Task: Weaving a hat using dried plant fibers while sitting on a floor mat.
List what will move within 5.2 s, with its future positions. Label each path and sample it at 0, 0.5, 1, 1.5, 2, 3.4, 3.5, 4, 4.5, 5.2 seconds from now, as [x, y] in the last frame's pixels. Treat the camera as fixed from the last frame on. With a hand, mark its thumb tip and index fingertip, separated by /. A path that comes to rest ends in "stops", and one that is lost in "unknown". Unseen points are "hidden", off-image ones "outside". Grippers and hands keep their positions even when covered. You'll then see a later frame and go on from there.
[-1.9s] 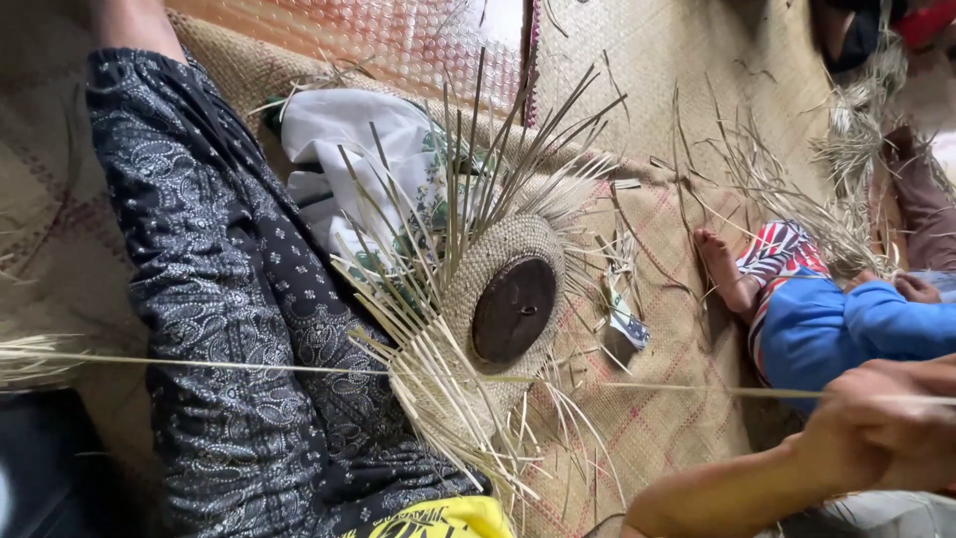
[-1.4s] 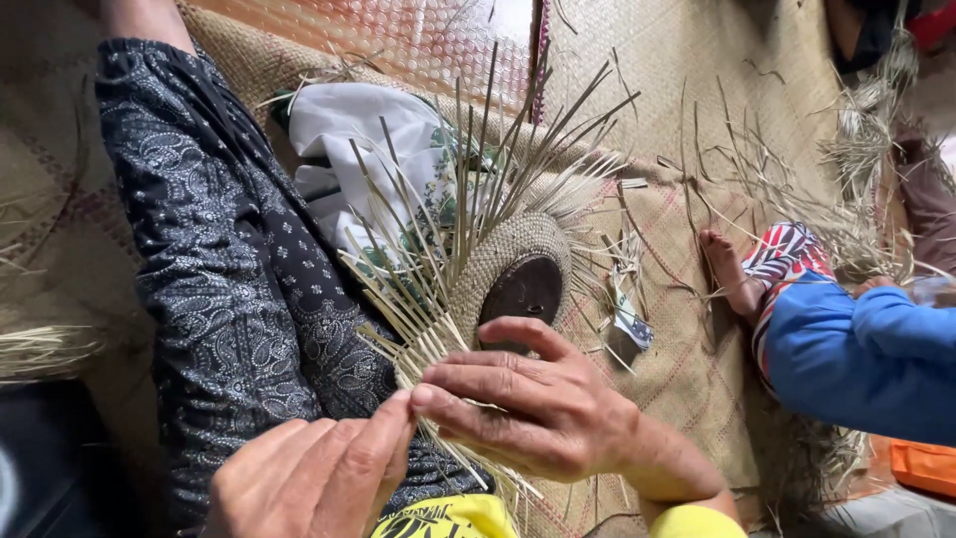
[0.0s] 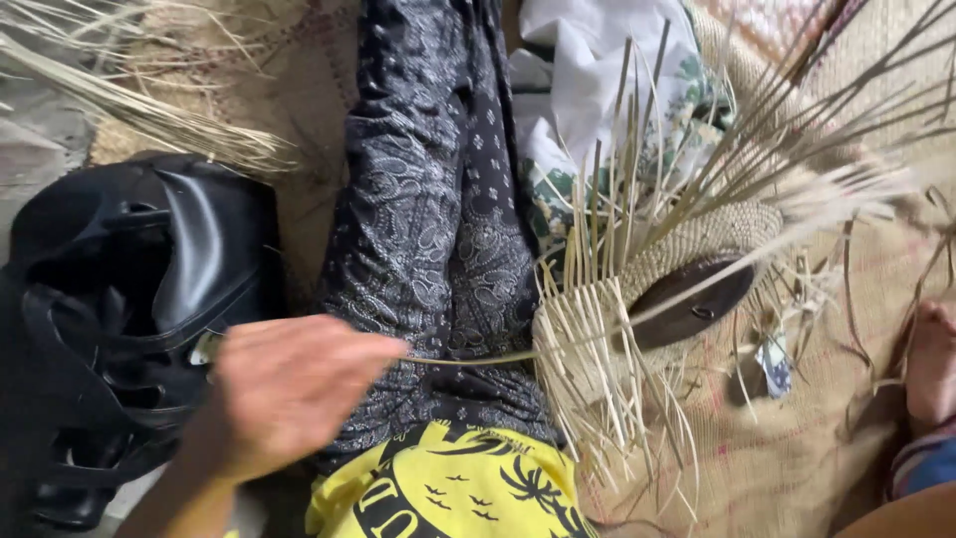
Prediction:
partly woven straw hat on a dark round form: [665, 291] [665, 291] [665, 291] [665, 291] [665, 291] [633, 287] [632, 286] [631, 286] [631, 289] [639, 289]
long dried fiber strip: [553, 350] [570, 308] [546, 347] [501, 302] [510, 295] [550, 277] [548, 277] hidden hidden hidden
left hand: [385, 365]/[401, 345] [523, 318]/[533, 315] [333, 337]/[338, 333] [426, 310]/[429, 304] [469, 305]/[474, 294] [506, 290]/[511, 294] [505, 290]/[510, 294] [510, 302]/[517, 294] [520, 306]/[521, 303] [526, 297]/[530, 291]

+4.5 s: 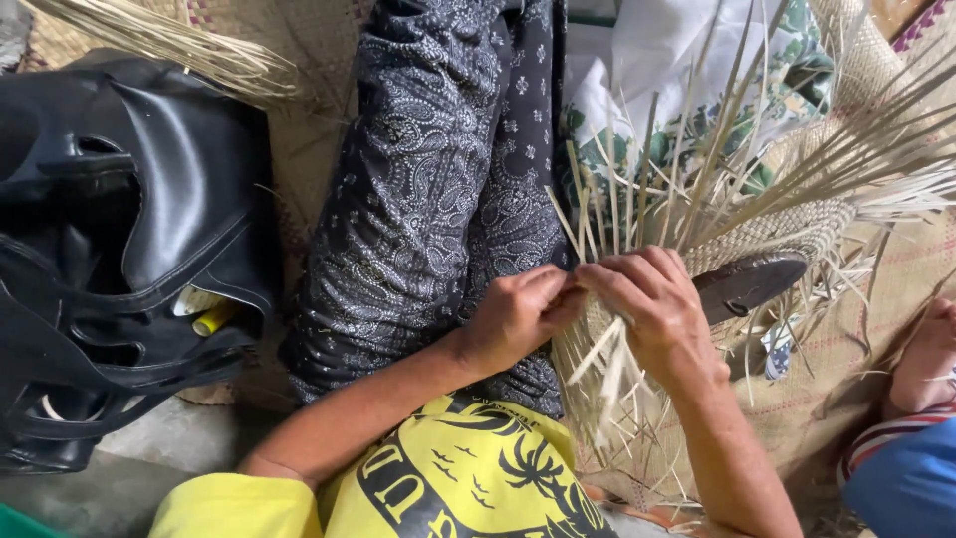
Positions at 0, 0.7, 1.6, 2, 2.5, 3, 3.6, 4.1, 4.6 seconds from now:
left hand: [578, 298]/[579, 294] [587, 289]/[592, 281] [603, 291]/[601, 285] [605, 279]/[611, 276] [618, 289]/[624, 287] [622, 285]/[617, 284] [631, 291]/[626, 285] [636, 291]/[633, 282] [644, 281]/[652, 276]
right hand: [598, 287]/[583, 277] [613, 288]/[599, 273] [629, 280]/[620, 259] [630, 296]/[618, 284] [635, 285]/[631, 278] [636, 282]/[628, 259] [652, 286]/[648, 262] [653, 272]/[652, 268] [658, 279]/[656, 267]

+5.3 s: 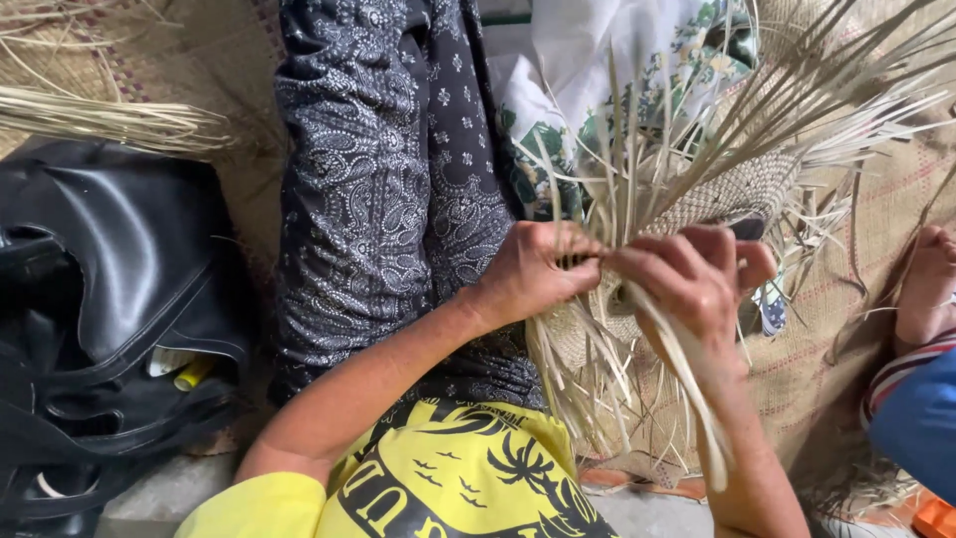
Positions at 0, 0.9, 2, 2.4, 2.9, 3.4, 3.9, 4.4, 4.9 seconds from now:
left hand: [600, 264]/[597, 264] [604, 265]/[600, 257] [615, 244]/[607, 244] [625, 235]/[597, 247] [594, 229]/[583, 231] [516, 328]/[515, 326] [474, 356]/[454, 393] [428, 380]/[419, 388] [541, 366]/[530, 375]
right hand: [617, 262]/[606, 259] [625, 253]/[622, 251] [625, 350]/[620, 343] [611, 364]/[612, 379] [539, 348]/[525, 342] [549, 345]/[536, 312] [697, 248]/[697, 256] [854, 234]/[867, 214] [614, 318]/[618, 313]

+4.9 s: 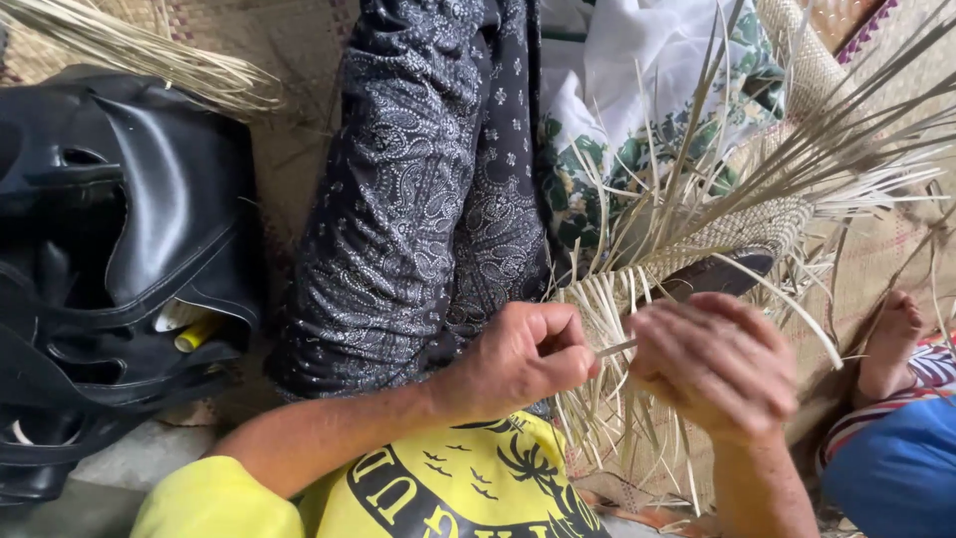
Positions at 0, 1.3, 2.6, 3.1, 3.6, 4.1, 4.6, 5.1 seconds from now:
left hand: [583, 367]/[572, 375] [497, 338]/[501, 337] [549, 285]/[548, 289] [560, 291]/[559, 286] [568, 294]/[562, 288] [579, 293]/[577, 289] [583, 280]/[584, 287] [599, 289]/[588, 290]
right hand: [650, 332]/[655, 328] [646, 321]/[640, 304] [611, 290]/[607, 277] [581, 284]/[567, 276] [576, 283]/[568, 268] [607, 293]/[591, 276] [611, 285]/[591, 282] [612, 292]/[599, 259]

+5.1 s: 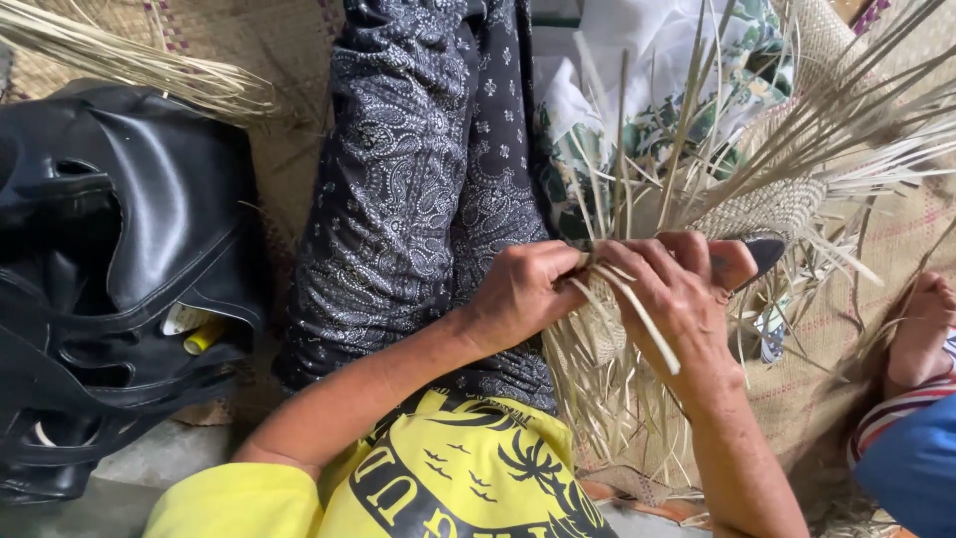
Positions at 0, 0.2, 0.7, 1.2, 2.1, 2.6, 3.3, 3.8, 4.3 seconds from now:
partly woven straw hat on a dark round form: [687, 260] [691, 259] [690, 264] [704, 268] [698, 270] [685, 271] [705, 277] [696, 265] [696, 266]
left hand: [595, 279]/[584, 280] [590, 269]/[594, 272] [606, 285]/[593, 283] [601, 276]/[605, 267] [616, 265]/[613, 265] [610, 257]/[605, 260] [645, 260]/[608, 256] [672, 275]/[625, 271] [642, 267]/[627, 277]
right hand: [611, 283]/[596, 249] [619, 281]/[594, 273] [613, 272]/[606, 253] [637, 274]/[631, 258] [608, 360]/[601, 345] [589, 406]/[582, 406] [677, 317]/[688, 290] [653, 324]/[627, 326] [721, 283]/[682, 306]

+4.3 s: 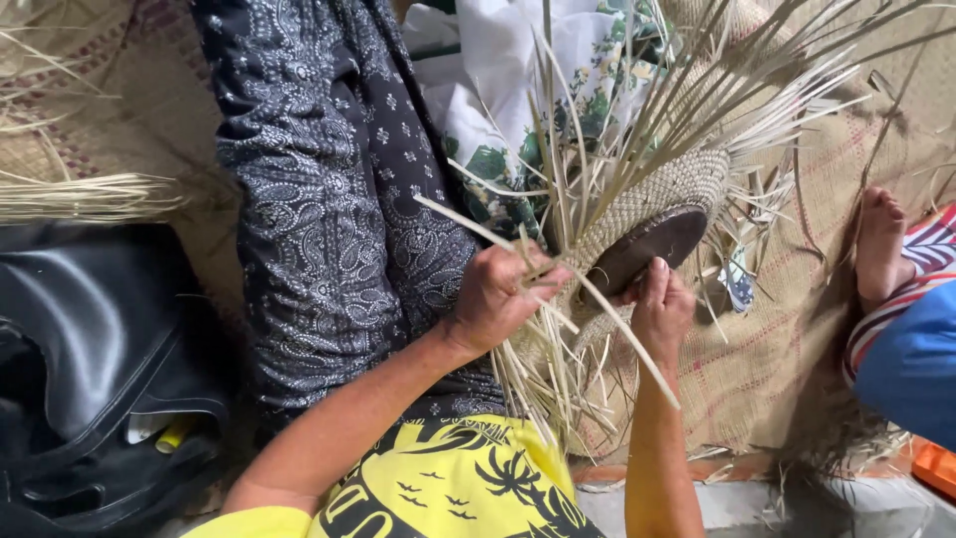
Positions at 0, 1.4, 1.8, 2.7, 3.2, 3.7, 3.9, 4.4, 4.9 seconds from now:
partly woven straw hat on a dark round form: [621, 251] [593, 270] [603, 276] [573, 269] [566, 271] [564, 267] [564, 274] [574, 270] [566, 274]
left hand: [562, 272]/[552, 284] [530, 303]/[519, 289] [544, 317]/[546, 301] [458, 333]/[454, 338] [458, 334]/[456, 332] [263, 402]/[276, 407] [445, 350]/[437, 340] [458, 332]/[456, 331] [469, 335]/[468, 330]
right hand: [658, 255]/[629, 286] [542, 316]/[533, 311] [415, 433]/[399, 434] [565, 276]/[568, 274] [501, 311]/[485, 308] [501, 310]/[497, 312] [505, 320]/[489, 316] [517, 326]/[518, 309] [515, 328]/[521, 318]

